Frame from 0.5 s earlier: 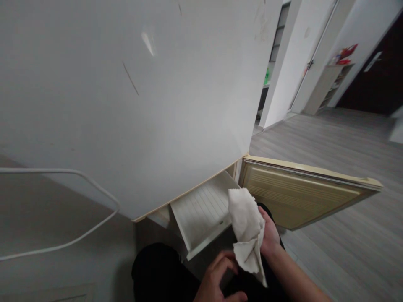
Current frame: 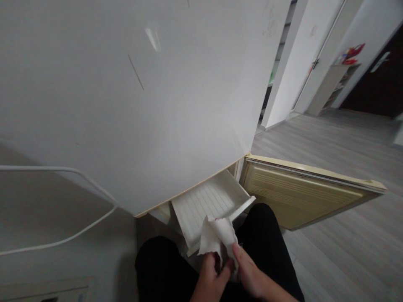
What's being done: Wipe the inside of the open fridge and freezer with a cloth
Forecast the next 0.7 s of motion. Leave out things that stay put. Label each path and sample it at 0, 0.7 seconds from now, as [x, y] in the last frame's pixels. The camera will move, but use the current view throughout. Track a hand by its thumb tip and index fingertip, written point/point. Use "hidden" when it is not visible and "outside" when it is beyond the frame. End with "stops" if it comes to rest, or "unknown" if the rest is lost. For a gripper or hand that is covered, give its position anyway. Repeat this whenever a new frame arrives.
white cloth: [218, 237] [216, 259]
left hand: [229, 260]/[225, 254] [252, 282]/[256, 256]

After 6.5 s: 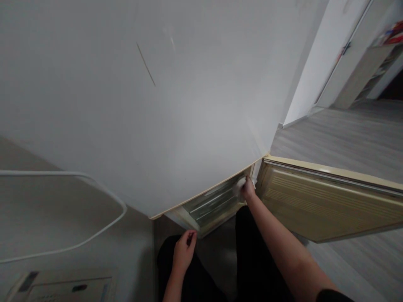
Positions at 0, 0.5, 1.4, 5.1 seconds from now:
white cloth: [241, 187] [263, 208] [263, 206] [231, 248]
white plastic freezer drawer: [215, 211] [215, 211] [226, 201] [224, 215]
left hand: [196, 235]/[197, 236] [208, 225]/[207, 226] [214, 200]/[214, 199] [222, 238]/[223, 234]
right hand: [243, 177]/[237, 178] [273, 197]/[265, 198] [272, 195]/[264, 197] [234, 241]/[232, 218]

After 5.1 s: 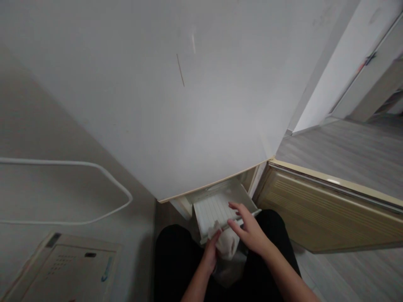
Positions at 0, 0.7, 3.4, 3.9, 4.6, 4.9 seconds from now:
white cloth: [227, 242] [225, 240] [229, 237] [236, 206] [209, 213] [212, 219]
left hand: [220, 231]/[221, 228] [234, 234]/[227, 223] [242, 255]/[243, 239] [218, 241]/[217, 234] [217, 243]/[216, 236] [218, 251]/[220, 242]
right hand: [231, 233]/[231, 213] [228, 244]/[226, 243] unknown

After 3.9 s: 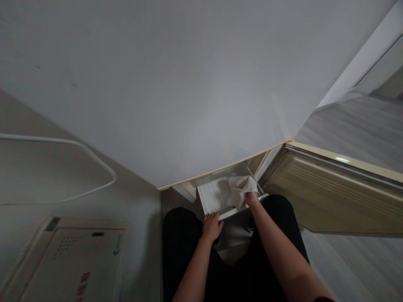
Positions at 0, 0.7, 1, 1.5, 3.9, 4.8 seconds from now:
white cloth: [242, 190] [212, 194] [215, 200] [213, 196] [229, 206] [217, 212]
left hand: [222, 222]/[221, 215] [220, 223]/[219, 217] [221, 231]/[223, 222] [218, 229]/[221, 222] [224, 231]/[222, 224] [220, 229]/[222, 221]
right hand: [247, 176]/[238, 181] [207, 208]/[206, 195] [215, 217]/[212, 202] [211, 212]/[205, 198] [228, 214]/[226, 211] [210, 222]/[211, 219]

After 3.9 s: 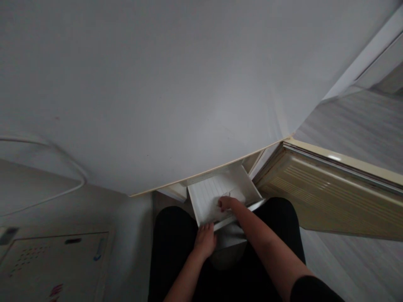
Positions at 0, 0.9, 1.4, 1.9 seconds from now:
white cloth: [222, 206] [208, 213] [229, 187] [205, 192]
right hand: [220, 215]/[218, 211] [201, 223]/[203, 221] [229, 195]/[232, 180] [196, 200]/[194, 190]

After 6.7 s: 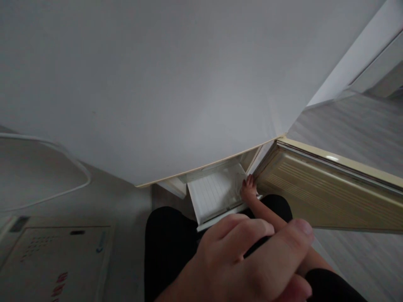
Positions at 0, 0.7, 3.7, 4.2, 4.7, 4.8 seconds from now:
white cloth: [241, 186] [237, 175] [236, 197] [245, 196] [253, 195] [255, 195]
right hand: [244, 189]/[245, 180] [240, 173]/[238, 171] [206, 223]/[206, 213] [200, 241]/[193, 229] unknown

